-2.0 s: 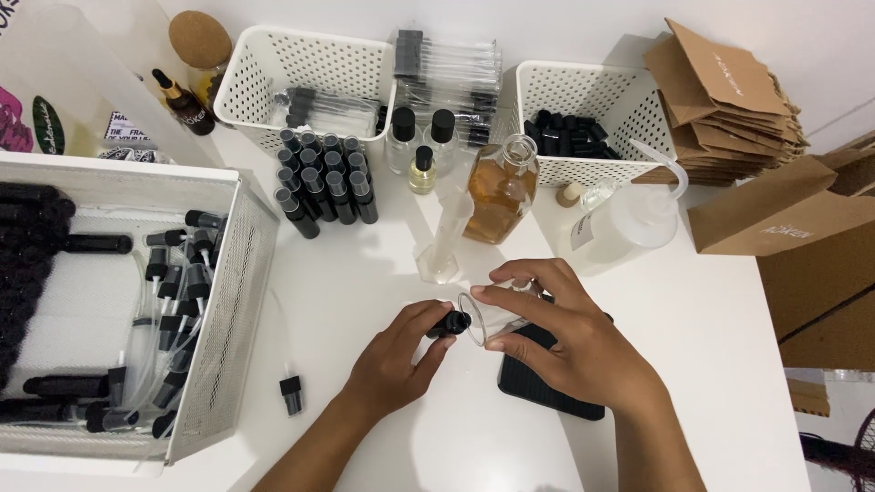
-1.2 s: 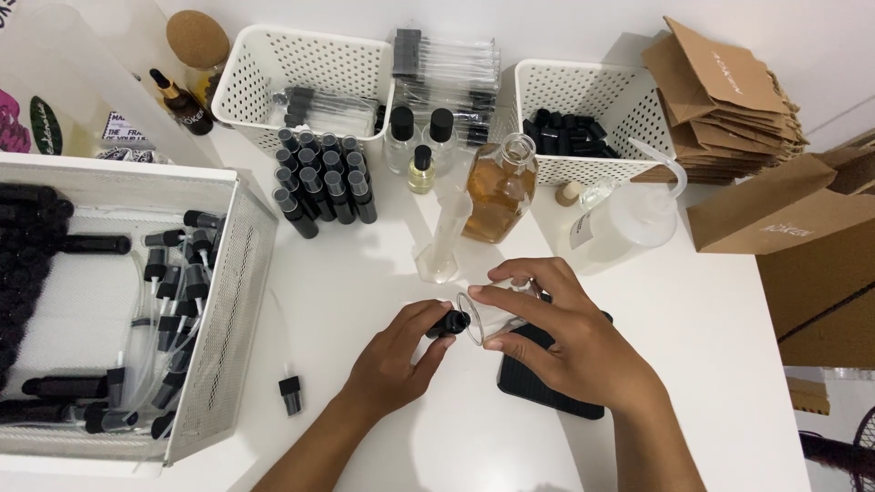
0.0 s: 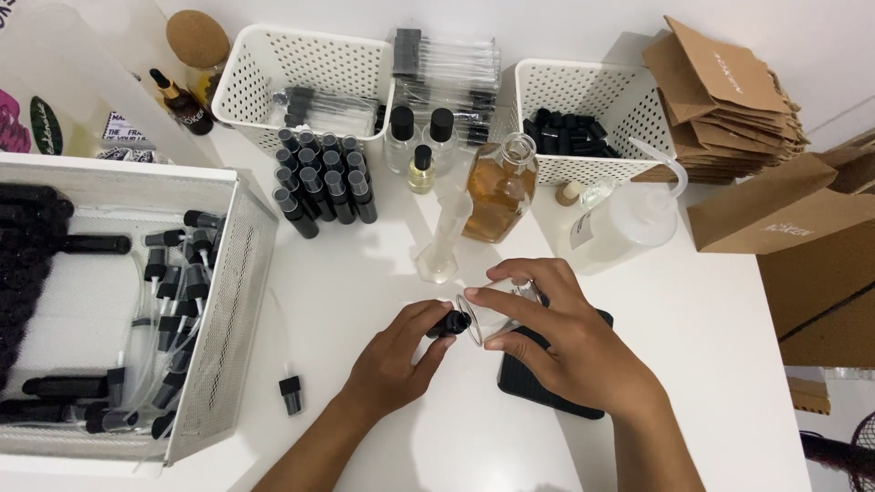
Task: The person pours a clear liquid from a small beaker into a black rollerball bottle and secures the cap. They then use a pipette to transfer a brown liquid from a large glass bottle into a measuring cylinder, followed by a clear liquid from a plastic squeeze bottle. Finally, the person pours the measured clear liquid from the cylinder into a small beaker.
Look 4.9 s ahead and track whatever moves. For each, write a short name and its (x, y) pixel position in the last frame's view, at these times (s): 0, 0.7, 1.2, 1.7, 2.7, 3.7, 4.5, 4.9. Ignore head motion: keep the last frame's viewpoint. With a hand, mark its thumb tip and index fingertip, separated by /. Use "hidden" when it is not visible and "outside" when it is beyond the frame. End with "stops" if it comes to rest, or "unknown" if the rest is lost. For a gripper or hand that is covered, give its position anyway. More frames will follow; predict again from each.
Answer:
small clear glass beaker: (496, 310) (498, 309) (498, 311) (510, 303) (475, 280) stops
small black bottle: (447, 325) (447, 325) (446, 324) (437, 324) (427, 324) (425, 310) (422, 304) (420, 301)
black spray cap with dip tube: (290, 394) (290, 394) (290, 394) (290, 394) (290, 394) (292, 381) (421, 336) (537, 290)
left hand: (446, 339)/(445, 307) (446, 340)/(447, 306) (446, 338)/(446, 308) (438, 338)/(437, 303) (430, 334)/(429, 309) (431, 322)/(429, 294) (435, 339)/(444, 312) (427, 318)/(426, 287)
right hand: (490, 340)/(472, 295) (493, 337)/(468, 297) (493, 336)/(468, 298) (506, 332)/(505, 278) (510, 298)/(520, 241) (284, 422)/(276, 379) (407, 349)/(404, 308) (530, 304)/(532, 276)

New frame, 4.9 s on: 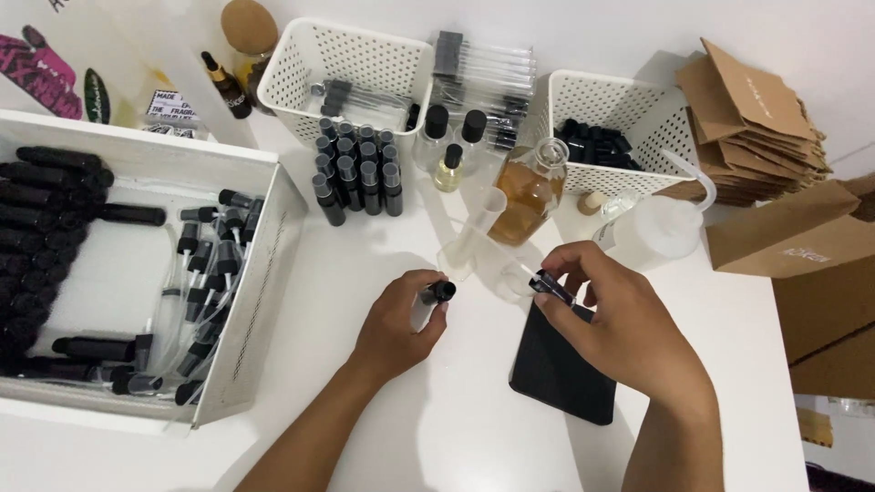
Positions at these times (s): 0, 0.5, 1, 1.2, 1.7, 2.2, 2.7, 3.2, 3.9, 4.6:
small black bottle: (435, 292) (435, 294) (434, 293) (433, 289) (431, 290) (439, 297) (444, 305) stops
black spray cap with dip tube: (552, 287) (548, 289) (556, 288) (589, 275) (563, 285) (497, 288) (471, 298) stops
left hand: (440, 309)/(441, 279) (439, 310)/(441, 280) (438, 310)/(440, 280) (437, 307)/(436, 280) (435, 307)/(436, 280) (437, 311)/(444, 279) (444, 316)/(452, 284) stops
right hand: (545, 300)/(548, 273) (542, 302)/(542, 275) (549, 301)/(544, 273) (576, 282)/(569, 261) (550, 297)/(541, 274) (501, 296)/(481, 275) (480, 303)/(462, 283) (483, 308)/(464, 289) (458, 308)/(456, 279) (468, 311)/(476, 300)

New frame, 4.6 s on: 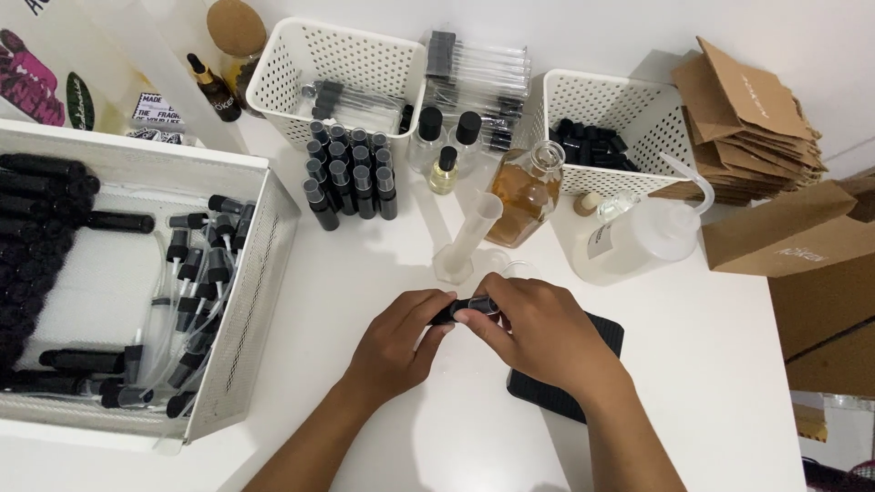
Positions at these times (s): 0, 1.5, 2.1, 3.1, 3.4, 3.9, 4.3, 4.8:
small black bottle: (444, 314) (435, 311) (435, 308) (427, 305) (383, 269) (343, 238) (338, 220) (333, 209)
black spray cap with dip tube: (474, 306) (467, 306) (466, 305) (457, 299) (394, 260) (337, 225) (330, 203) (323, 188)
left hand: (444, 320)/(455, 294) (443, 317)/(446, 294) (446, 320)/(449, 291) (441, 313)/(436, 290) (397, 274)/(381, 256) (363, 251)/(343, 239) (359, 242)/(341, 230) (354, 231)/(348, 230)
right hand: (470, 318)/(479, 306) (467, 323)/(456, 297) (466, 311)/(460, 292) (453, 304)/(451, 285) (485, 306)/(480, 265) (536, 298)/(533, 261) (557, 306)/(556, 265) (587, 301)/(579, 275)

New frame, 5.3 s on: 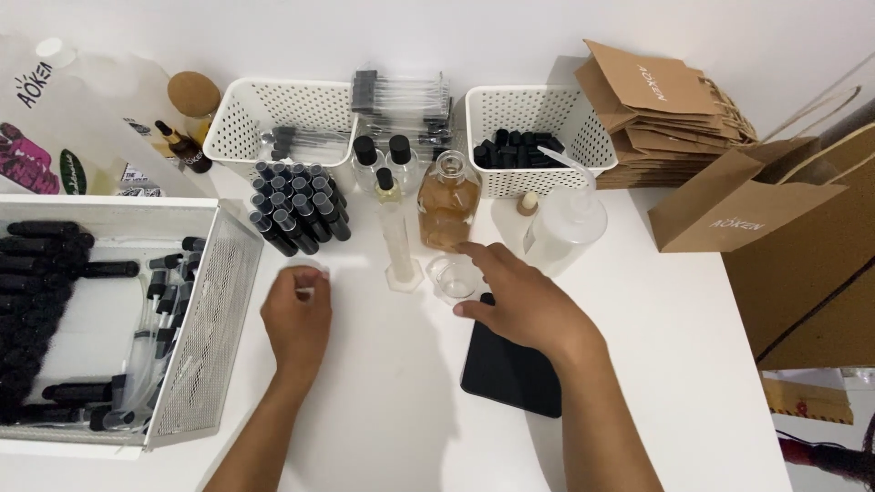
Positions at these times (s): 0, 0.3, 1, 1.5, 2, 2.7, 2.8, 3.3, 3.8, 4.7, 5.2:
small clear glass beaker: (453, 277) (453, 277) (436, 306) (380, 306) (333, 279) (327, 272) stops
translucent measuring cylinder: (396, 246) (396, 246) (396, 246) (396, 246) (404, 241) (404, 263) (407, 263) (407, 264) (411, 266) stops
large glass bottle of amber liquid: (448, 204) (448, 204) (448, 204) (448, 204) (448, 204) (448, 204) (448, 204) (451, 206) (457, 240) (462, 280) (461, 269)
left hand: (320, 277)/(316, 277) (353, 316)/(352, 309) (370, 326)/(367, 302) (378, 330)/(363, 289) (342, 297)/(311, 271) (407, 337)/(400, 303) (413, 341)/(404, 297) stops
right hand: (464, 313)/(463, 252) (458, 308)/(459, 258) (409, 330)/(414, 286) (352, 336)/(361, 280) (380, 265)/(410, 248) (460, 253)/(493, 213) (440, 239)/(492, 194) (420, 235)/(482, 178) (425, 270)/(485, 204) (457, 329)/(454, 238) (458, 318)/(443, 233)

